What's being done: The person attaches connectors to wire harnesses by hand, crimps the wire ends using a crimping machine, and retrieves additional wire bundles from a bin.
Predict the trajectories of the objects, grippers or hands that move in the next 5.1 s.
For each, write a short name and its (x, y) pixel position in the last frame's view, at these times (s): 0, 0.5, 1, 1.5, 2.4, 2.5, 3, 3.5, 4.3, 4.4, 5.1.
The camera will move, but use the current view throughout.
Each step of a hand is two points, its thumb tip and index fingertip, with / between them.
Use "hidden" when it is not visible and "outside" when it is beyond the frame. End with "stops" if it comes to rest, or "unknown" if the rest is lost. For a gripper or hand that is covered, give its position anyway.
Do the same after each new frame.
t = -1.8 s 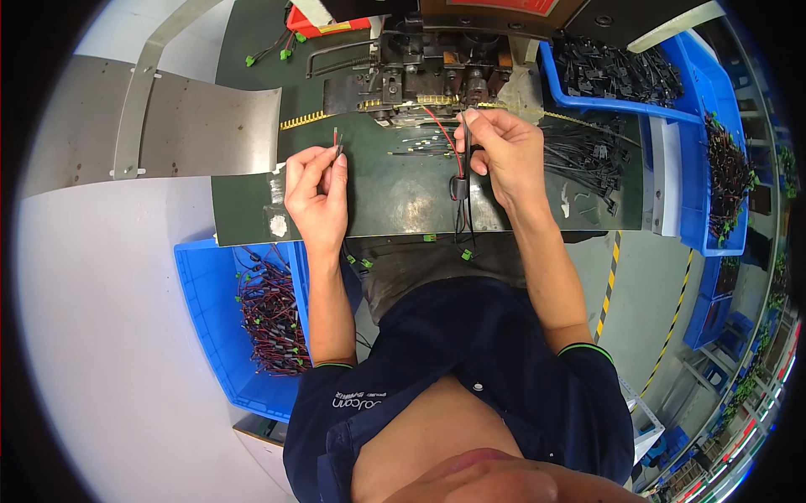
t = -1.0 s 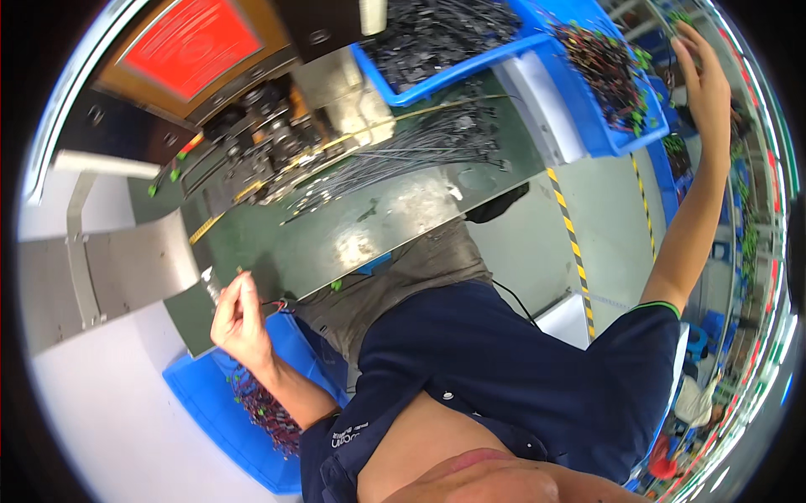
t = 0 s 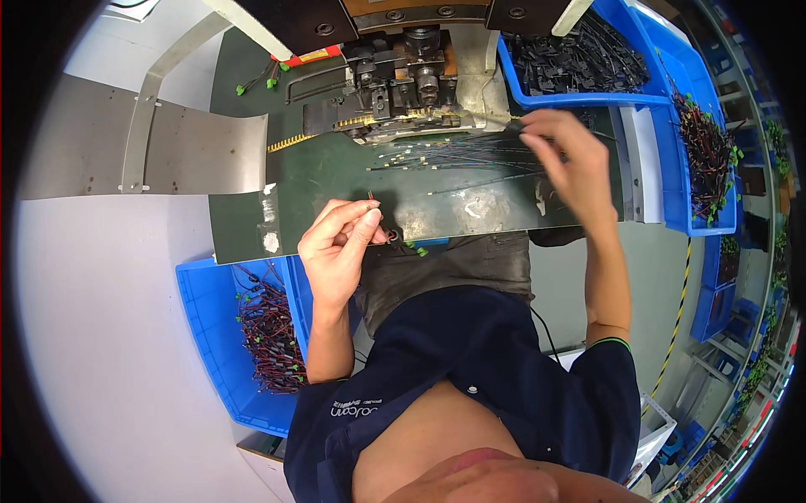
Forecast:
red-black harness with green connectors: (392, 235) (393, 236) (393, 235) (392, 237) (376, 240) (377, 241) (392, 241) (402, 240) (416, 239) (408, 228) (410, 232)
black lead wire: (516, 128) (548, 113) (557, 156) (505, 247) (402, 232) (402, 233) (403, 237) (406, 226) (411, 210) stops
left hand: (374, 216)/(375, 205) (369, 217)/(369, 205) (365, 217)/(366, 206) (360, 214)/(360, 203) (352, 215)/(349, 208) (355, 215)/(351, 208) (371, 224)/(366, 216) (352, 217)/(354, 209) (400, 217)/(403, 206) stops
right hand: (530, 137)/(531, 128) (552, 121)/(555, 117) (554, 119)/(555, 105) (474, 214)/(475, 212) (420, 242)/(422, 237) (418, 243)/(420, 238) (385, 224)/(384, 216) (376, 225)/(374, 216) (415, 221)/(413, 214) stops

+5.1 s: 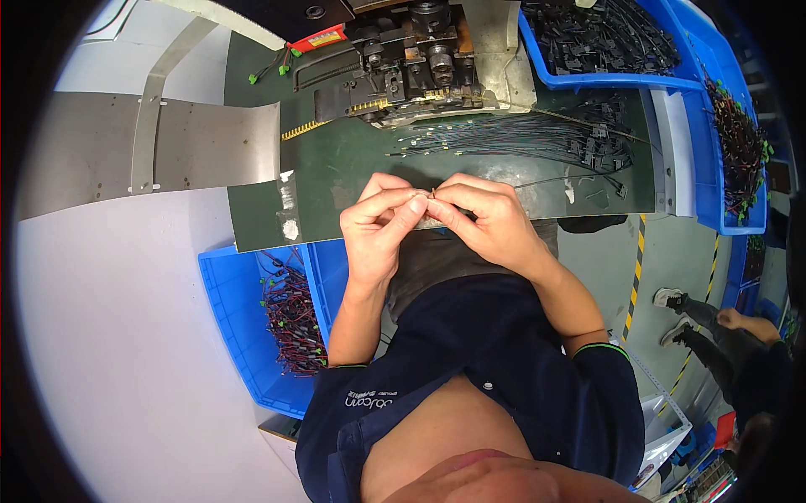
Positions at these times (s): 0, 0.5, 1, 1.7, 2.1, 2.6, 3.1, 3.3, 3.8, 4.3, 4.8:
red-black harness with green connectors: (431, 220) (436, 227) (433, 225) (460, 184) (456, 183) (455, 183) (700, 276) hidden hidden hidden hidden
black lead wire: (433, 195) (437, 193) (436, 193) (469, 203) (464, 204) (462, 205) (695, 279) hidden hidden hidden hidden
left hand: (419, 203)/(422, 192) (419, 199)/(425, 186) (420, 199)/(425, 185) (359, 191)/(357, 185) (358, 188)/(356, 182) (359, 188)/(357, 182) (351, 191)/(351, 184) (350, 189)/(350, 182) (341, 175)/(339, 168) (480, 245)/(485, 242) (513, 250)/(520, 246)
right hand: (436, 206)/(435, 201) (437, 202)/(434, 199) (436, 202)/(433, 199) (458, 110)/(445, 114) (455, 107)/(444, 114) (456, 105)/(445, 114) (737, 234)/(703, 243) unknown

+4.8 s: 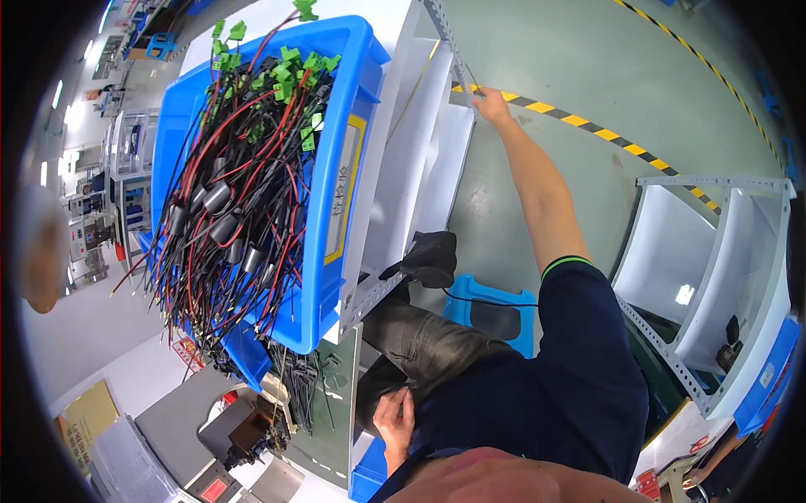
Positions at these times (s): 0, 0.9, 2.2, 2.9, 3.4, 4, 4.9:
thin loose wire: (469, 75) (471, 142) hidden hidden hidden hidden hidden
left hand: (406, 394)/(404, 389) (412, 396)/(409, 391) outside (403, 462)/(398, 466) (433, 491)/(430, 489) (407, 439)/(415, 454) (403, 442)/(408, 456)
right hand: (471, 97)/(476, 89) (466, 126)/(463, 128) (524, 276)/(516, 260) (339, 415)/(323, 417) (332, 399)/(325, 409) stops

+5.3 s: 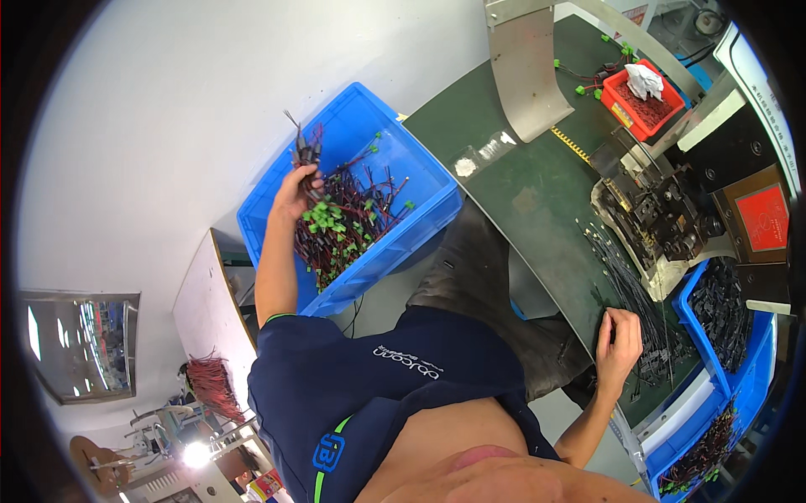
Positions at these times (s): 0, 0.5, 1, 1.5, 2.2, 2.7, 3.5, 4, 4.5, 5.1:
black lead wire: (600, 299) (600, 299) (600, 299) (600, 299) (608, 318) (601, 340) (593, 286) (582, 269) (583, 284) (564, 290)
bundle of red-black harnesses: (310, 179) (319, 113) (545, 175) (544, 177) (560, 183) stops
red-black harness with green connectors: hidden hidden hidden hidden hidden (474, 167) (567, 276) (567, 279) (564, 296) (552, 279)
left hand: (315, 168)/(314, 165) (345, 109)/(333, 107) (562, 192)/(548, 162) (573, 208)/(565, 145) (519, 183)/(530, 170) (467, 166)/(467, 159) (578, 256)/(587, 247) (583, 261)/(579, 261) (578, 254)/(595, 237) (581, 239)/(586, 250)
right hand: (610, 315)/(614, 311) (612, 314)/(615, 310) (606, 314)/(612, 313) (605, 315)/(610, 312) (616, 337)/(623, 333) (599, 346)/(600, 340) (592, 293)/(595, 290) (579, 272)/(582, 264) (573, 275)/(574, 268) (553, 276)/(559, 271)

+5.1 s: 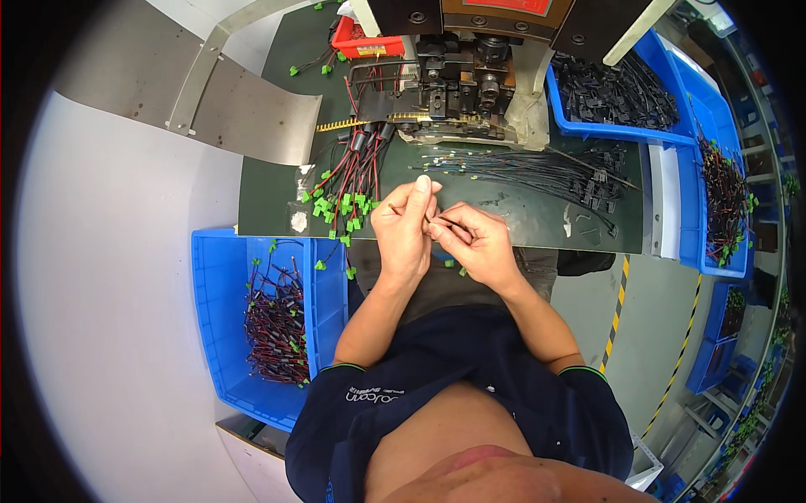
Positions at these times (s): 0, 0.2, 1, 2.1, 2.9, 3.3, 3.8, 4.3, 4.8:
black lead wire: (456, 228) (455, 228) (463, 214) (465, 224) (475, 217) (469, 219) (446, 208) (443, 231) (438, 230)
red-black harness with green connectors: (435, 233) (432, 232) (447, 240) (443, 246) (451, 245) (449, 247) (450, 241) (447, 245) (442, 240)
left hand: (423, 181)/(437, 183) (396, 178)/(424, 183) (426, 212)/(430, 203) (411, 200)/(416, 210) (425, 213)/(414, 171) (433, 213)/(434, 205) (423, 207)/(424, 197) (420, 207)/(421, 196) (423, 211)/(419, 201)
right hand: (434, 229)/(434, 221) (433, 230)/(435, 224) (439, 218)/(441, 210) (437, 222)/(438, 219) (442, 216)/(442, 212) (439, 218)/(436, 216) (450, 217)/(446, 203) (442, 224)/(444, 220) (435, 214)/(434, 211)

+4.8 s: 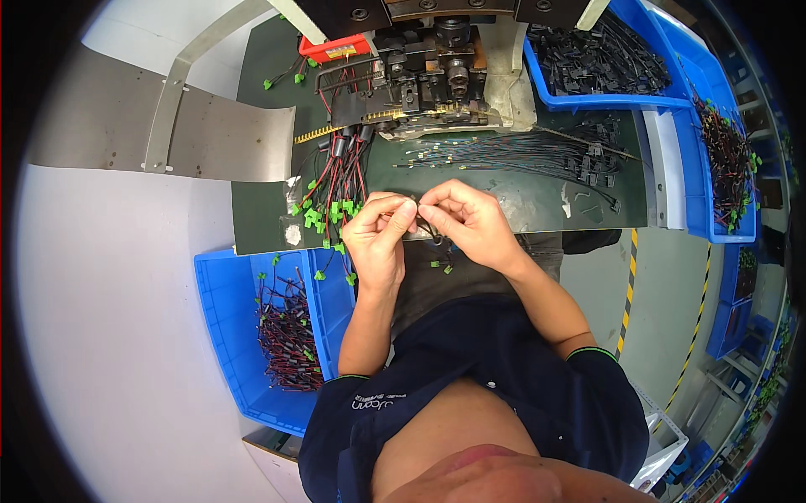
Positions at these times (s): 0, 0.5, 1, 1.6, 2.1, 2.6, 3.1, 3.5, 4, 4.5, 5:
black lead wire: (431, 226) (432, 224) (446, 229) (465, 234) (473, 218) (479, 217) (490, 223) (735, 272) hidden hidden hidden
red-black harness with green connectors: (436, 236) (436, 234) (443, 233) (459, 228) (464, 198) (466, 195) (475, 199) (740, 270) hidden hidden hidden
red-black harness with green connectors: hidden hidden hidden hidden hidden hidden (355, 185) (278, 260) (268, 226) (214, 259) (185, 357)
left hand: (412, 210)/(407, 200) (408, 199)/(408, 192) (418, 202)/(420, 193) (420, 214)/(415, 204) (350, 197)/(346, 169) (371, 182)/(367, 154) (353, 186)/(348, 186) (253, 228)/(252, 199) (199, 242)/(192, 237) (161, 269)/(158, 272) (133, 436)/(129, 425)
right hand: (425, 211)/(424, 207) (425, 202)/(420, 200) (433, 204)/(430, 206) (450, 175)/(447, 178) (461, 122)/(455, 130) (461, 119)/(456, 127) (470, 125)/(467, 138) (785, 228)/(775, 223) (550, 174)/(556, 168) (533, 151)/(527, 138) (556, 153)/(552, 142)

